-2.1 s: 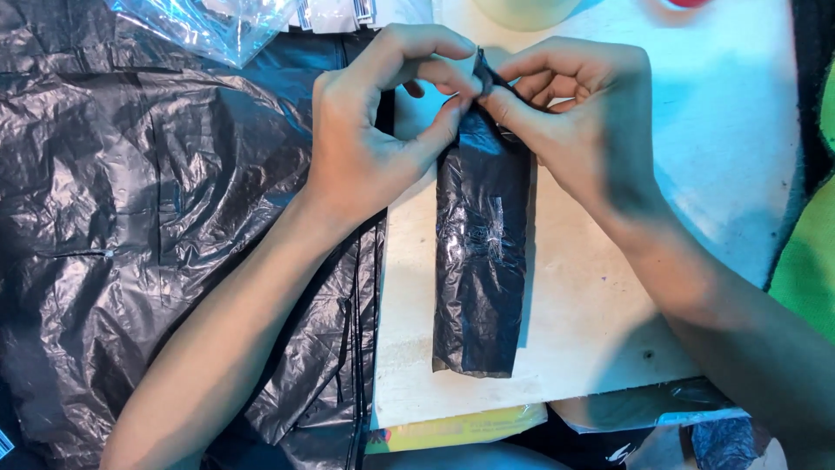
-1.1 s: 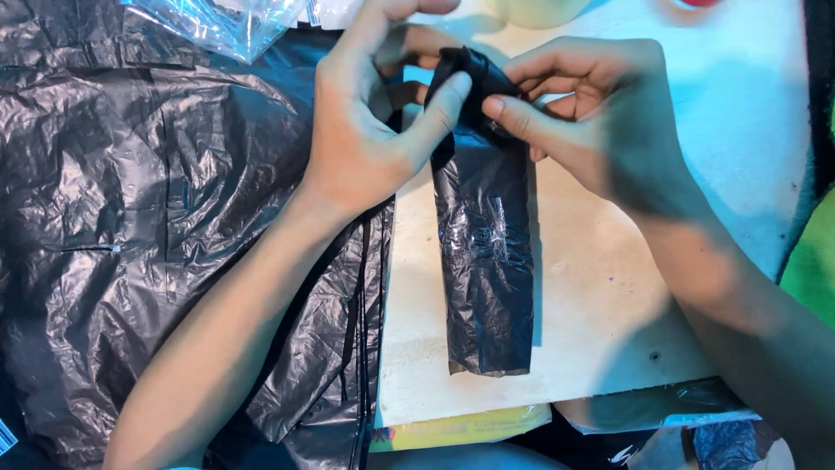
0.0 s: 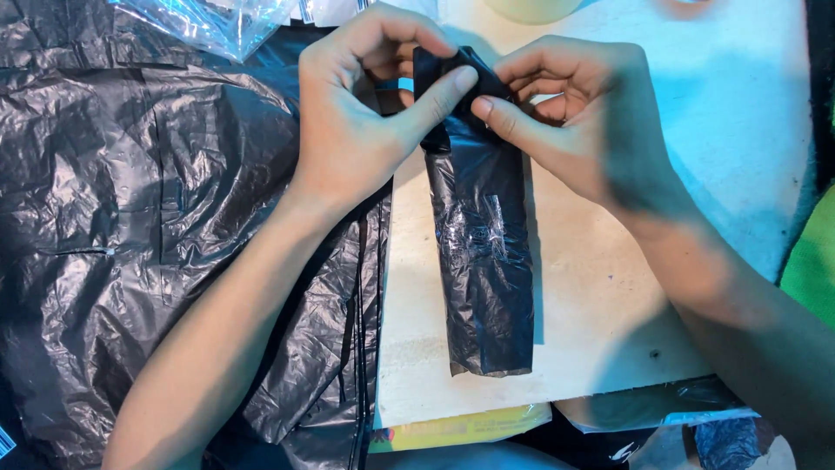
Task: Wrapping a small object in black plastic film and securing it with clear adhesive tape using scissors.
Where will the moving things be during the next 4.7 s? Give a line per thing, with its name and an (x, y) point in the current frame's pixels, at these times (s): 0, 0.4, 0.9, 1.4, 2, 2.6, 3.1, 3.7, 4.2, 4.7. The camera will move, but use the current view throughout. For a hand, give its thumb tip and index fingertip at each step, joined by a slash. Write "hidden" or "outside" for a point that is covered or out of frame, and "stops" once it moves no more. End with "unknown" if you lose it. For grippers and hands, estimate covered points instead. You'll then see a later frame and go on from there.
left hand: (468, 72)/(447, 54) (464, 81)/(450, 37) (463, 67)/(433, 23) (454, 84)/(480, 91) (455, 88)/(465, 84) (482, 106)/(482, 69) (464, 80)/(472, 66) (468, 83)/(477, 74) (473, 83)/(484, 81) (476, 87)/(473, 89)
right hand: (477, 113)/(485, 83) (481, 112)/(488, 76) (484, 98)/(498, 82) (489, 100)/(506, 64) (494, 88)/(501, 65) (501, 105)/(512, 69) (515, 91)/(498, 73) (500, 113)/(494, 102) (484, 121)/(488, 111) (471, 119)/(490, 113)

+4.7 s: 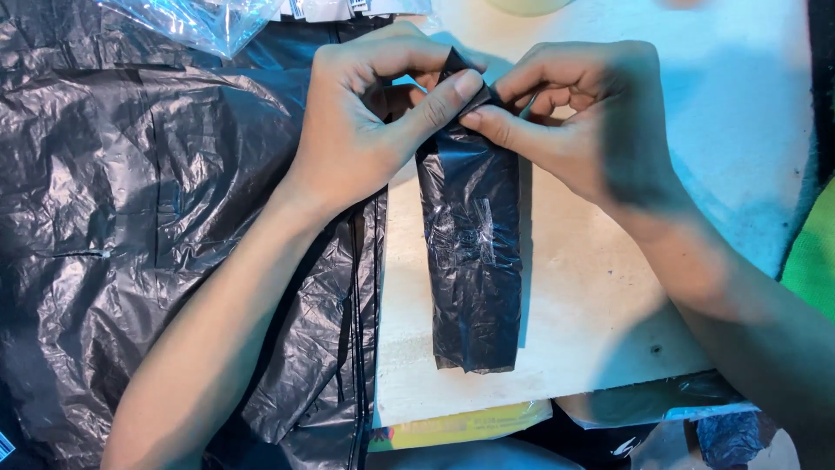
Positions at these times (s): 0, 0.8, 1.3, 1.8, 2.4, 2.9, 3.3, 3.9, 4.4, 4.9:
black plastic-wrapped package: (474, 222) (471, 224) (470, 220) (491, 205) (483, 223) (478, 242) (478, 245) (472, 247) (502, 183) (490, 145)
left hand: (470, 80)/(467, 82) (471, 84)/(466, 74) (476, 90)/(479, 75) (512, 153)/(485, 106) (505, 159)/(480, 90) (514, 233)/(467, 137) (509, 235)/(443, 170) (507, 213)/(434, 186) (523, 273)/(445, 242) (457, 95)/(443, 137)
right hand: (466, 114)/(486, 108) (487, 135)/(485, 103) (467, 131)/(459, 95) (504, 88)/(518, 70) (505, 146)/(503, 152) (507, 185)/(509, 171) (502, 146)/(518, 132) (532, 220)/(489, 125) (552, 160)/(522, 139) (720, 103)/(572, 62)

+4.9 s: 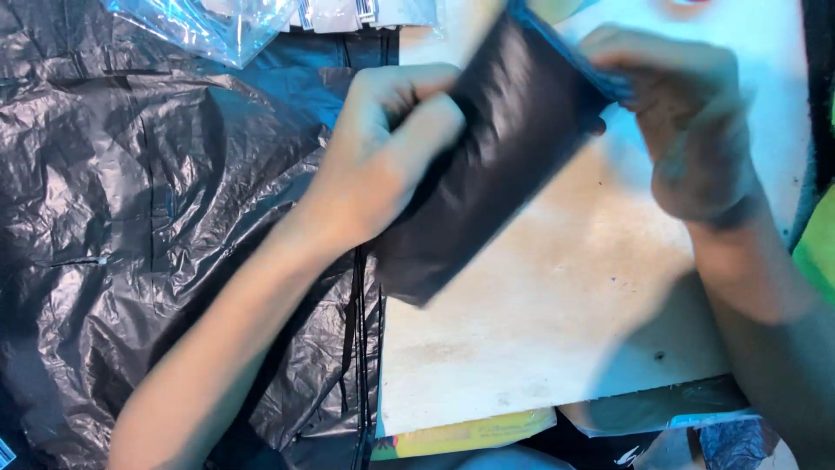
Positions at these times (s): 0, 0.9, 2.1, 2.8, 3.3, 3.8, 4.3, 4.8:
black plastic-wrapped package: (496, 154) (538, 163) (595, 181) (571, 191) (553, 208) (543, 236) (547, 215) (538, 183)
left hand: (462, 104)/(449, 147) (542, 198)/(549, 125) (473, 88)/(491, 68) (466, 93)/(477, 80) (526, 158)/(526, 48) (522, 171)/(551, 107) (518, 149)/(521, 70) (512, 132)/(496, 39)
right hand: (731, 117)/(577, 70) (551, 127)/(551, 73) (591, 140)/(600, 106) (559, 158)/(568, 128) (530, 189)/(508, 119) (513, 215)/(537, 38) (518, 214)/(524, 43) (535, 192)/(524, 47)

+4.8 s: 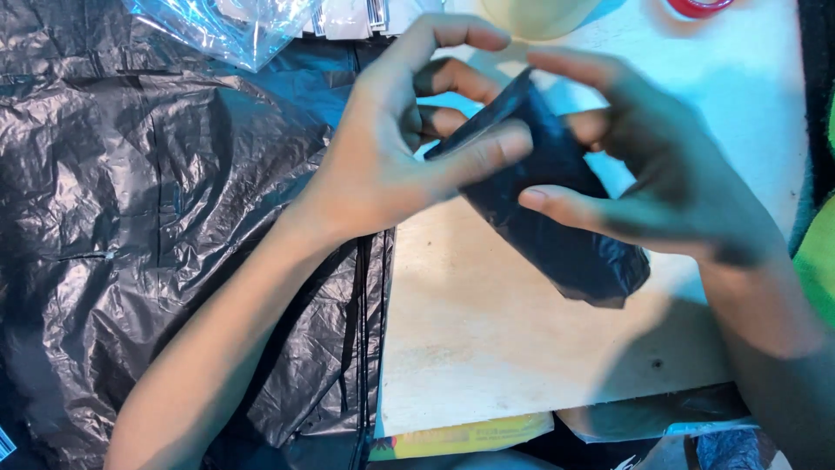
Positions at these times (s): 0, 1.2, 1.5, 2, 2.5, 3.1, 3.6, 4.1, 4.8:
black plastic-wrapped package: (540, 189) (493, 80) (470, 82) (470, 74) (474, 68) (454, 65) (458, 73) (438, 47) (433, 33)
roll of clear tape: (541, 14) (541, 14) (541, 14) (570, 16) (561, 16) (537, 23) (563, 28) (526, 60) (500, 60)
left hand: (515, 139)/(501, 49) (472, 131)/(439, 3) (462, 131)/(441, 3) (446, 117)/(423, 39) (439, 105)/(452, 107) (519, 164)/(470, 137) (440, 119)/(439, 97) (415, 115)/(427, 85) (497, 172)/(464, 157)
right hand: (537, 198)/(528, 57) (581, 74)/(582, 25) (560, 75)/(554, 49) (572, 40)/outside (575, 62)/(605, 20) (552, 80)/(579, 35) (562, 127)/(599, 82) (501, 166)/(526, 132) (537, 165)/(573, 163)

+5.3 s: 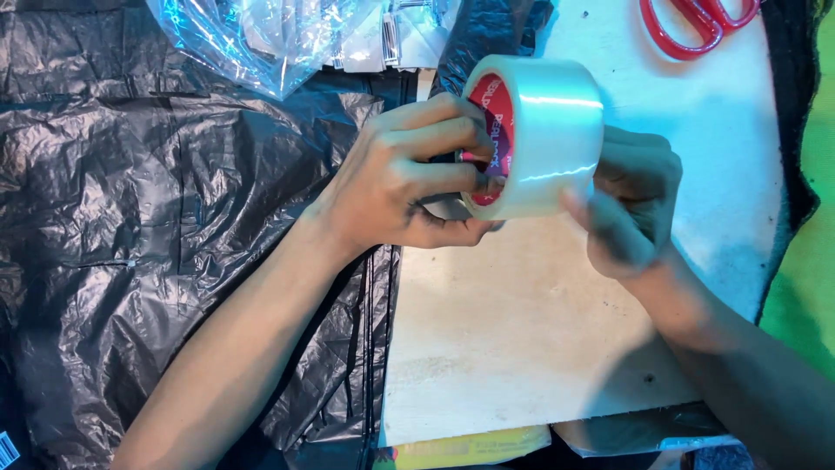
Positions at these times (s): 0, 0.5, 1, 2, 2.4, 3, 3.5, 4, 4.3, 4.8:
roll of clear tape: (532, 137) (522, 153) (528, 133) (536, 126) (520, 117) (537, 150) (522, 124) (540, 116) (538, 120) (539, 123)
left hand: (499, 210)/(476, 191) (501, 250)/(471, 198) (504, 240)/(439, 189) (503, 210)/(471, 182) (499, 202)/(466, 177) (504, 239)/(460, 184) (508, 198)/(471, 176) (514, 190)/(486, 167) (513, 188)/(486, 171) (510, 190)/(484, 176)
right hand: (563, 189)/(551, 185) (547, 203)/(546, 173) (549, 196)/(542, 156) (558, 190)/(552, 182) (532, 204)/(528, 182) (487, 210)/(496, 201) (533, 199)/(514, 192) (558, 191)/(537, 195) (558, 194)/(539, 199) (565, 190)/(550, 197)

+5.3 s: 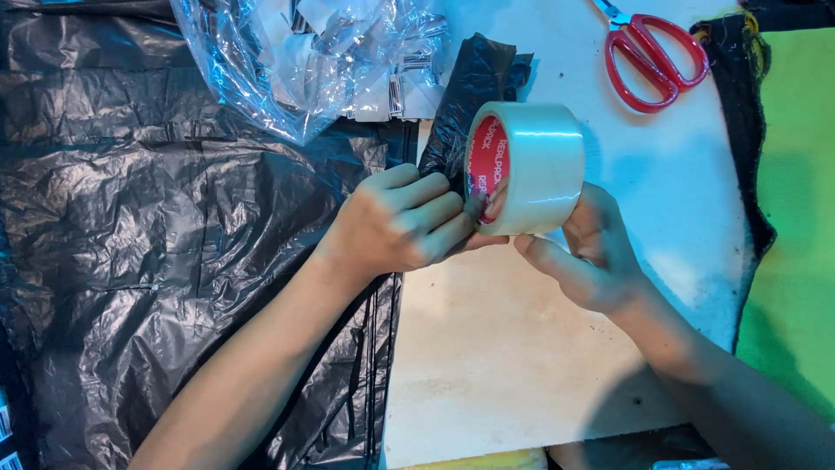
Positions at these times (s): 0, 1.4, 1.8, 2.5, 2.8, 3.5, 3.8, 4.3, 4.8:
roll of clear tape: (524, 168) (542, 179) (538, 175) (554, 151) (539, 179) (516, 133) (529, 144) (538, 152) (530, 167)
left hand: (496, 223)/(474, 216) (497, 217)/(468, 226) (488, 210)/(460, 217) (500, 218)/(469, 216) (501, 293)/(478, 216) (510, 217)/(468, 192) (502, 211)/(487, 201) (500, 219)/(505, 205) (507, 259)/(481, 192)
right hand: (558, 221)/(546, 229) (605, 195)/(591, 200) (560, 217)/(546, 202) (566, 195)/(518, 195) (510, 241)/(531, 185) (513, 208)/(526, 167) (540, 212)/(528, 193) (574, 205)/(550, 208) (560, 213)/(536, 199)

